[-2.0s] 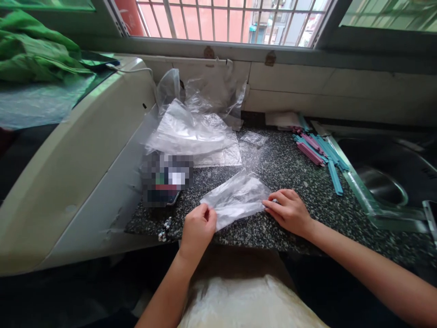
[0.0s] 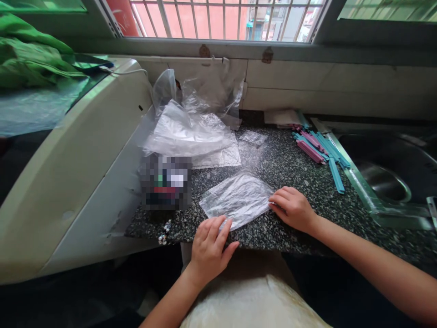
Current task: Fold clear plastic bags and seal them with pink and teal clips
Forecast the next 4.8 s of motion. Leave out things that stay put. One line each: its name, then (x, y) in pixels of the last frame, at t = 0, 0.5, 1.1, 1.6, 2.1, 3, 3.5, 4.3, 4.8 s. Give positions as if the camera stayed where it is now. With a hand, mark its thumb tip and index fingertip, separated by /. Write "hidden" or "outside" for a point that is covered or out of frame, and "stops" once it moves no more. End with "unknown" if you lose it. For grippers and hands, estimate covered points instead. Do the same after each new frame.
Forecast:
larger clear plastic bag: (237, 200) (237, 209) (238, 217) (255, 242) (259, 241) (250, 208) (249, 207) (264, 209) (259, 226)
left hand: (234, 239)/(232, 222) (229, 254)/(235, 253) (235, 260)/(238, 261) (226, 258)/(231, 258) (231, 239)/(238, 238) (232, 218)/(230, 230) (243, 230)/(246, 224) (259, 219)/(264, 218) (243, 211)/(240, 219)
right hand: (271, 200)/(271, 201) (268, 219)/(265, 218) (251, 248)/(246, 242) (281, 248)/(272, 245) (285, 236)/(276, 234) (275, 213)/(280, 222) (277, 224)/(272, 220) (282, 226)/(278, 217) (282, 209)/(287, 216)

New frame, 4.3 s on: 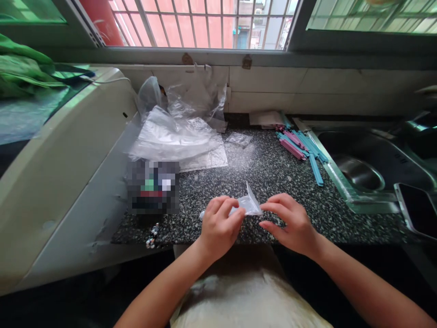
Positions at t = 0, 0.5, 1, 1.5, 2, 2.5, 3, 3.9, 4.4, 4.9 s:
larger clear plastic bag: (246, 204) (239, 220) (236, 218) (233, 198) (241, 183) (236, 196) (236, 195) (237, 195) (236, 194) (232, 195)
long teal sealing clip: (315, 169) (315, 169) (315, 169) (315, 169) (315, 169) (315, 169) (315, 169) (316, 168) (309, 160) (237, 167)
left hand: (241, 214)/(246, 213) (224, 207)/(223, 215) (244, 189)/(238, 193) (235, 171)/(230, 177) (241, 186)/(235, 192) (237, 176)/(234, 181) (238, 176)/(234, 179) (236, 177)/(232, 172) (233, 175)/(233, 179) (230, 173)/(228, 180)
right hand: (262, 218)/(259, 210) (260, 202)/(264, 209) (245, 193)/(250, 195) (249, 187)/(257, 192) (258, 173)/(263, 180) (252, 183)/(256, 188) (251, 183)/(255, 188) (314, 176)/(323, 184) (315, 178)/(320, 183) (256, 180)/(261, 181)

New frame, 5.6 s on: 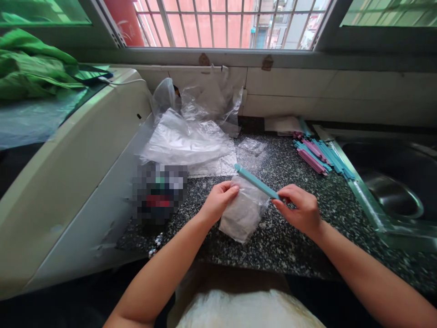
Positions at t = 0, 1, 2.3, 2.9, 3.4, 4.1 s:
larger clear plastic bag: (244, 210) (241, 219) (244, 213) (242, 210) stops
long teal sealing clip: (257, 182) (251, 196) (256, 188) (280, 190) (282, 188) (279, 190)
left hand: (242, 189)/(241, 192) (232, 175)/(236, 191) (236, 178)/(237, 186) (229, 175)/(229, 179) (225, 174)/(226, 176) (230, 177)/(229, 181)
right hand: (274, 198)/(278, 199) (265, 208)/(270, 209) (273, 195)/(274, 194) (282, 192)/(281, 191) (284, 188)/(285, 185) (275, 192)/(274, 189)

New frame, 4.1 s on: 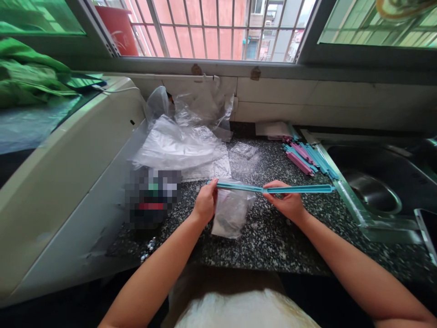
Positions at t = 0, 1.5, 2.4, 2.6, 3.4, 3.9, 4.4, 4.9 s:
long teal sealing clip: (265, 190) (264, 194) (265, 190) (266, 191) (237, 189) (236, 189) (236, 188) (240, 194)
left hand: (221, 179)/(221, 183) (232, 187)/(228, 185) (230, 187)/(226, 190) (231, 187)/(227, 192) (231, 191)/(231, 195) (234, 192)/(233, 196) (234, 193)/(231, 198) (233, 191)/(229, 201)
right hand: (265, 192)/(264, 190) (262, 196)/(263, 197) (269, 196)/(265, 188) (270, 198)/(273, 189) (269, 196)/(260, 187) (269, 196)/(258, 187) (267, 195)/(256, 187) (260, 201)/(258, 190)

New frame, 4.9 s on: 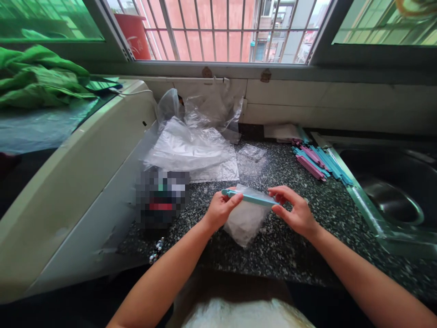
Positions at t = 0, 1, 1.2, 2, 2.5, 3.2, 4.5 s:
larger clear plastic bag: (246, 217) (246, 218) (255, 206) (246, 217) (246, 211) (265, 173) (286, 131)
long teal sealing clip: (249, 198) (250, 197) (259, 188) (247, 200) (248, 193) (272, 162) (302, 132)
small clear plastic bag: (252, 152) (252, 152) (252, 152) (252, 152) (252, 152) hidden (269, 151)
left hand: (243, 194)/(238, 204) (245, 194)/(238, 202) (252, 206)/(246, 213) (251, 203)/(244, 201) (241, 191)/(239, 195) (279, 153)/(269, 162) (261, 150)/(259, 151)
right hand: (271, 206)/(269, 194) (270, 203)/(272, 206) (276, 198)/(278, 202) (269, 206)/(271, 208) (256, 214)/(265, 220) (290, 171)/(290, 171) (279, 149)/(278, 149)

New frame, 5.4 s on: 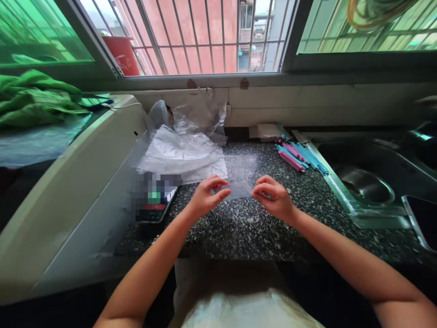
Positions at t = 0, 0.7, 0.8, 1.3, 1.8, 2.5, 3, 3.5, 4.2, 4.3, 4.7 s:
small clear plastic bag: (240, 190) (234, 197) (234, 198) (231, 198) (230, 200) (234, 202) (235, 203) (238, 194) (230, 198) (229, 197) (233, 187)
left hand: (231, 189)/(229, 189) (228, 195)/(227, 205) (228, 195)/(227, 205) (224, 192)/(224, 201) (225, 192)/(221, 203) (229, 198)/(225, 208) (228, 198)/(227, 205) (230, 201)/(234, 201) (224, 194)/(219, 185) (225, 191)/(221, 192) (227, 192)/(226, 191)

